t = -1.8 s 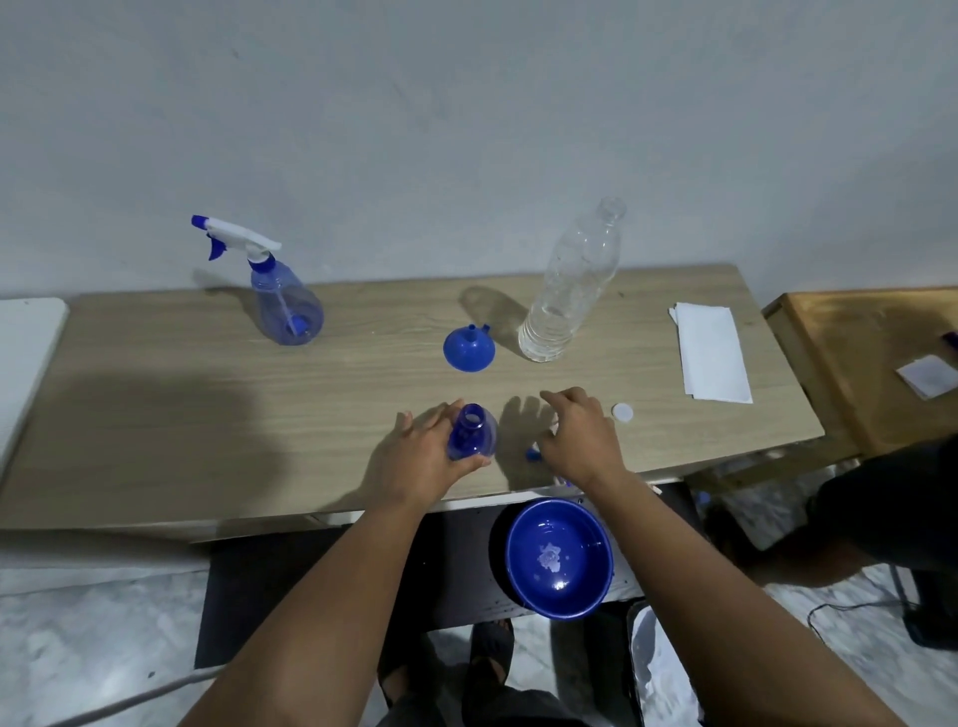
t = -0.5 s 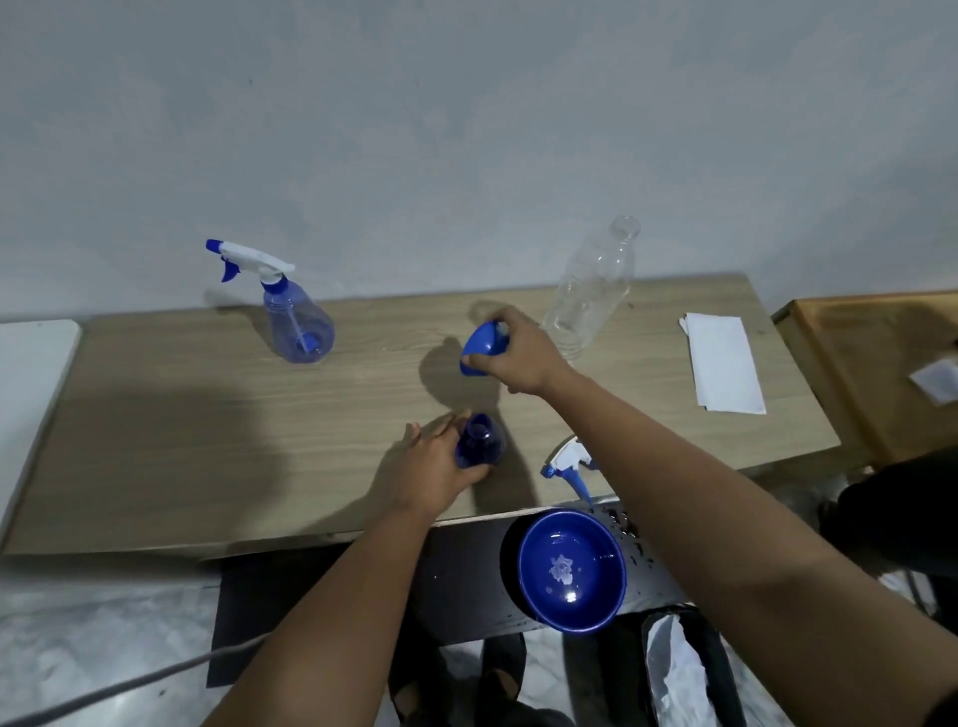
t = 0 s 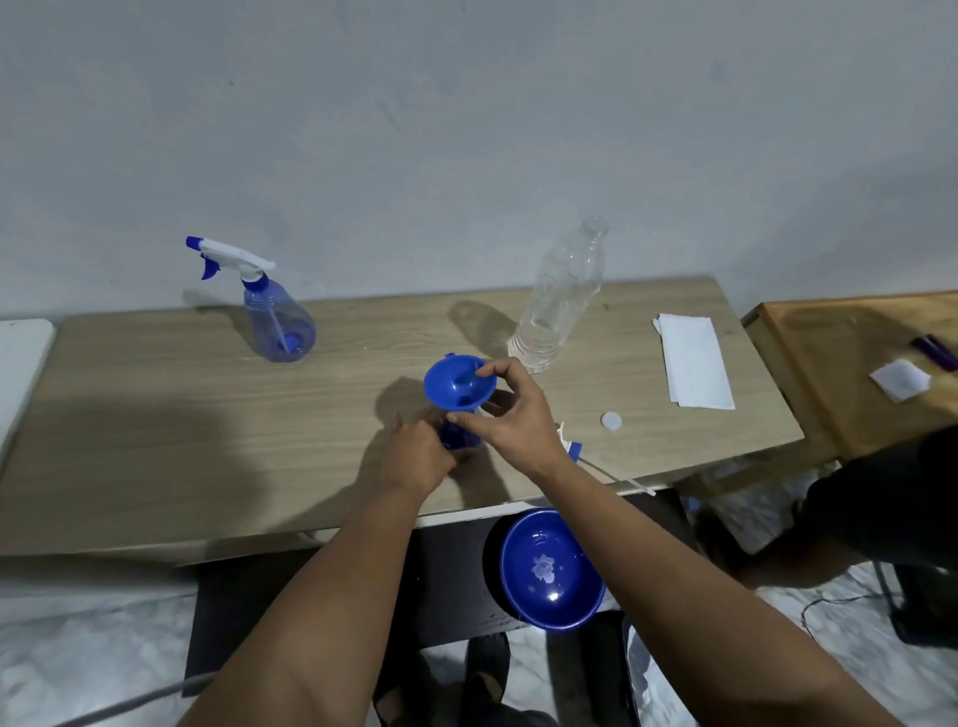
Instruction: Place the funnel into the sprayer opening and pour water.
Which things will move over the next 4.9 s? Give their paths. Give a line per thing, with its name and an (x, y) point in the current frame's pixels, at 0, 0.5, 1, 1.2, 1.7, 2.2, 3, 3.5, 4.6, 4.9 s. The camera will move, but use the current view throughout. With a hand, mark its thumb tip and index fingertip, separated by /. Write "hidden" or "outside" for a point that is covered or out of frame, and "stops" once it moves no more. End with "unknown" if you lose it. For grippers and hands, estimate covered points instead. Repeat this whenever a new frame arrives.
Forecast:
round dark blue spray bottle: (458, 435) (460, 435) (468, 445) (472, 442) (474, 444) (468, 449) (469, 454) stops
clear plastic water bottle: (558, 300) (558, 300) (558, 300) (561, 306) (586, 328) (584, 390) (609, 474) (607, 481) stops
left hand: (471, 443)/(451, 427) (481, 454)/(453, 421) (497, 440)/(445, 376) (489, 431)/(453, 378) (490, 434)/(454, 373) (482, 438)/(444, 378) (489, 429)/(452, 368) (487, 432)/(453, 374) stops
right hand: (452, 418)/(479, 376) (484, 419)/(507, 362) (536, 296)/(606, 254) (542, 291)/(587, 273) (570, 293)/(609, 271) (550, 333)/(575, 289) (517, 415)/(517, 377) (523, 437)/(523, 399) (513, 432)/(516, 377) (514, 436)/(518, 380)

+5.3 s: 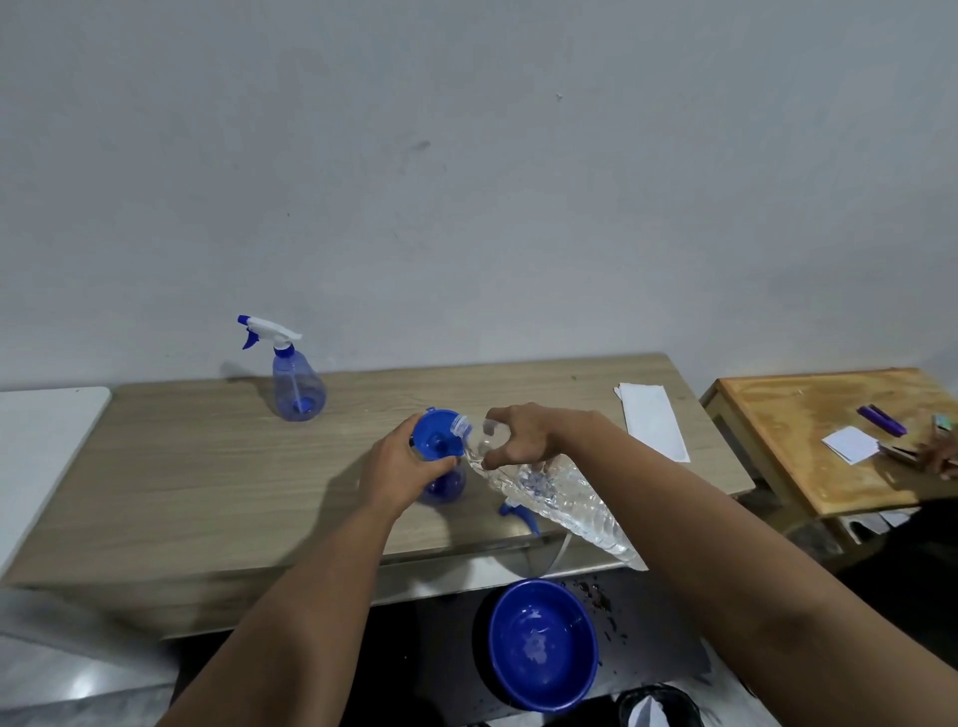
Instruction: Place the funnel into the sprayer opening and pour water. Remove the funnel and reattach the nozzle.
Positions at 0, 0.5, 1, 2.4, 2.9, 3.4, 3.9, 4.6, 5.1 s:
round dark blue spray bottle: (443, 481) (439, 478) (443, 472) (434, 481) (429, 478) (424, 475) (421, 476) (424, 479) (429, 491)
white and blue spray nozzle: (519, 511) (519, 511) (519, 511) (519, 511) (519, 511) (519, 511) (519, 511) (518, 505) (506, 485)
blue funnel: (439, 435) (443, 435) (443, 435) (436, 436) (411, 449) (459, 398) (444, 425) (432, 425) (432, 425)
clear plastic water bottle: (554, 492) (541, 448) (516, 362) stops
left hand: (461, 462)/(439, 421) (452, 482)/(417, 428) (457, 486)/(439, 468) (448, 476)/(429, 475) (439, 483)/(427, 482) (435, 488)/(423, 467) (432, 489)/(416, 457) (434, 491)/(418, 456) (440, 502)/(424, 467)
right hand: (484, 464)/(487, 434) (510, 398)/(518, 369) (502, 336)/(540, 308) (420, 460)/(445, 392) (419, 477)/(430, 422) (453, 422)/(470, 384) (426, 444)/(459, 423) (517, 483)/(524, 470) (523, 488)/(527, 485)

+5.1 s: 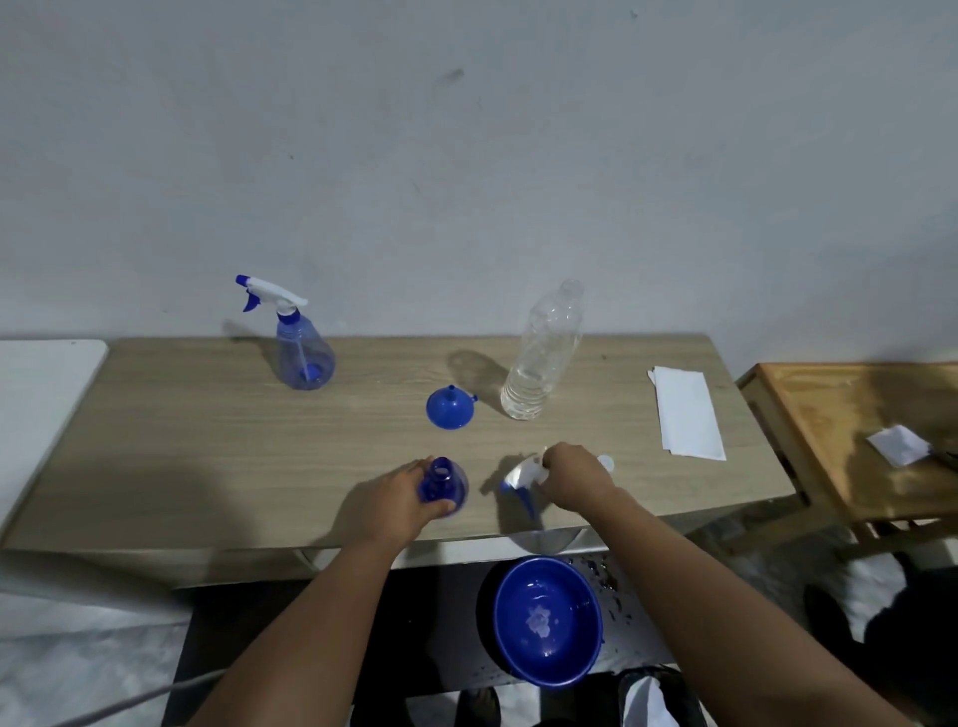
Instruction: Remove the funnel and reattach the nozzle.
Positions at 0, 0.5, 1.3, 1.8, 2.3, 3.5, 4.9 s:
white and blue spray nozzle: (525, 475) (446, 374) (434, 452) (420, 450) (424, 452) (427, 453) (437, 445)
left hand: (455, 498)/(439, 457) (454, 506)/(439, 477) (445, 508)/(433, 499) (444, 507)/(429, 496) (441, 507)/(427, 497) (423, 497)/(424, 486) (446, 511)/(449, 473)
right hand: (544, 481)/(548, 477) (453, 399)/(451, 381) (443, 482)/(446, 456) (431, 479)/(435, 452) (436, 489)/(447, 454) (436, 488)/(438, 453) (437, 478)/(432, 461)

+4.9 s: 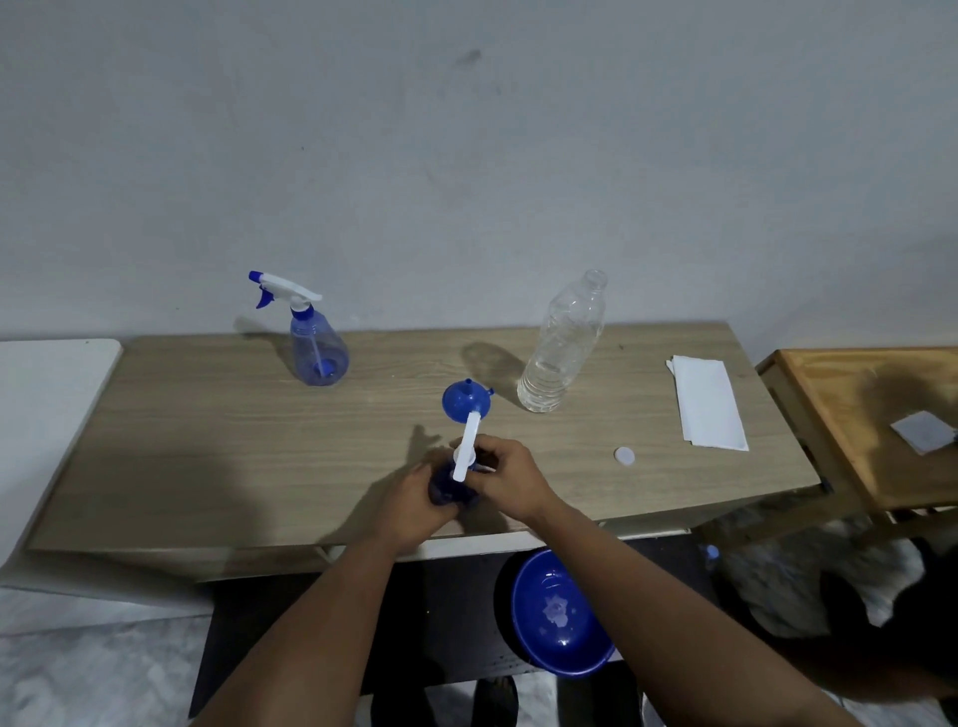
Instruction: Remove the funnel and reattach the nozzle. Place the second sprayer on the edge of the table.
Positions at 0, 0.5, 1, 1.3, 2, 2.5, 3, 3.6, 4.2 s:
round dark blue spray bottle: (449, 486) (451, 491) (451, 490) (450, 491) (442, 496) (392, 553) (370, 576) (376, 570) (274, 469)
white and blue spray nozzle: (467, 447) (463, 454) (463, 453) (462, 453) (465, 439) (317, 471) (295, 488) (300, 478) (208, 381)
left hand: (469, 508)/(471, 470) (454, 510)/(459, 472) (454, 501)/(456, 467) (455, 502)/(456, 466) (454, 512)/(439, 484) (283, 517)/(236, 478) (250, 530)/(196, 491) (241, 527)/(189, 489) (267, 493)/(233, 434)
right hand: (458, 475)/(452, 458) (448, 477)/(447, 467) (448, 476)/(448, 467) (447, 478)/(447, 468) (438, 443)/(444, 423) (310, 495)/(327, 507) (268, 514)/(297, 520) (271, 510)/(301, 508) (164, 397)/(206, 422)

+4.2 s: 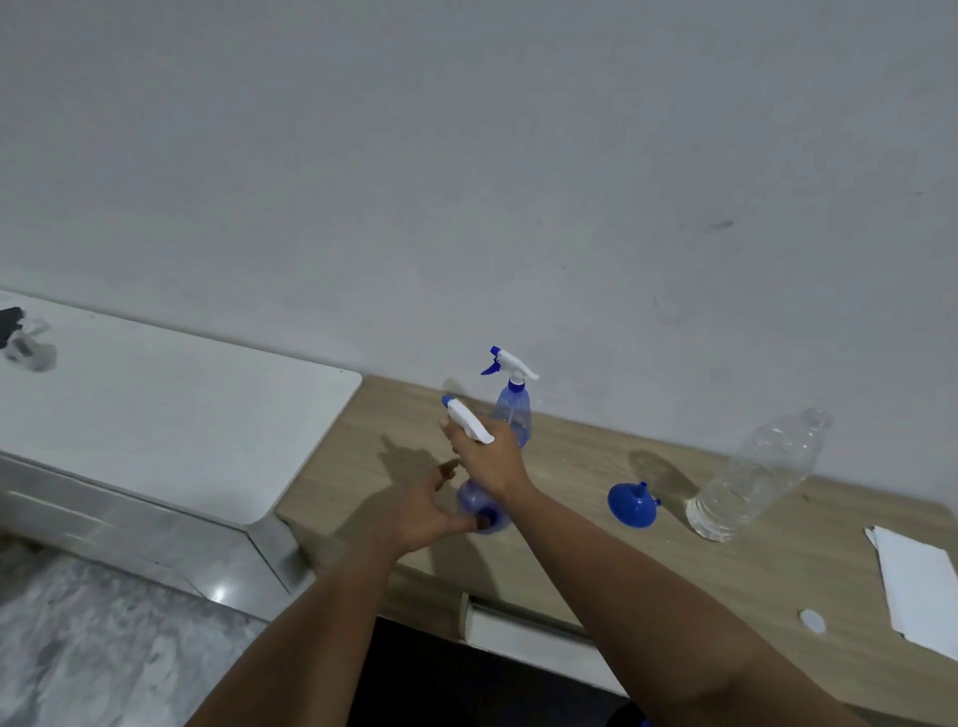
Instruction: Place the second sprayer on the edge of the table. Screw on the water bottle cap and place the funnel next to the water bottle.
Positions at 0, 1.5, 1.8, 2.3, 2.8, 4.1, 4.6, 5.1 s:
round dark blue spray bottle: (484, 507) (438, 414) stops
white and blue spray nozzle: (467, 420) (431, 370) stops
blue funnel: (633, 504) (633, 504) (633, 504) (633, 504) (633, 504) (633, 504) (647, 500) (637, 455)
clear plastic water bottle: (757, 475) (757, 475) (757, 475) (768, 471) (770, 472) (785, 477) (756, 468) (719, 414)
white bottle cap: (811, 621) (811, 621) (816, 608) (824, 586) (849, 413) (879, 423) (815, 414) (764, 360)
left hand: (490, 522)/(461, 467) (544, 516)/(535, 517) (731, 510)/(689, 449) (829, 488)/(770, 421) (811, 487)/(771, 431) (813, 493)/(757, 425) (655, 532)/(624, 489) (635, 474)/(615, 443)
right hand: (443, 422)/(460, 451) (598, 521)/(595, 519) (787, 580)/(797, 575) (807, 591)/(810, 594) (825, 425)/(814, 401) (794, 419)/(814, 419) (708, 509)/(747, 490) (680, 459)/(709, 441)

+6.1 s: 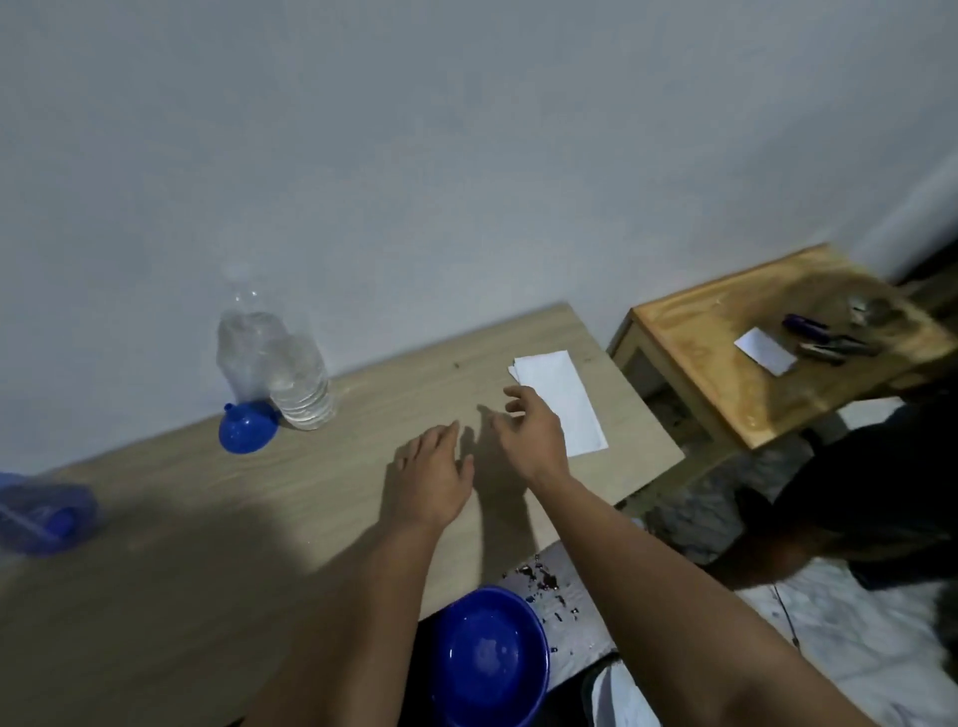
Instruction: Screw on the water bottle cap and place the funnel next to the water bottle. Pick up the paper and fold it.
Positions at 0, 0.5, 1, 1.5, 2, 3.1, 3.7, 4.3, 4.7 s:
white paper sheet: (561, 399) (561, 399) (548, 397) (541, 391) (522, 392) (521, 420) (473, 418) (299, 486) outside
left hand: (467, 456)/(453, 421) (548, 442)/(531, 409) (543, 441)/(526, 411) (548, 390)/(541, 410) (515, 400)/(518, 408) (496, 403)/(507, 404) (426, 393)/(436, 385) (228, 485)/(222, 467) outside
right hand: (490, 412)/(500, 394) (597, 439)/(603, 423) (586, 429)/(584, 429) (562, 434)/(561, 424) (558, 436)/(555, 424) (583, 416)/(573, 421) (567, 421)/(572, 411) (326, 433)/(323, 427) outside/(7, 581)

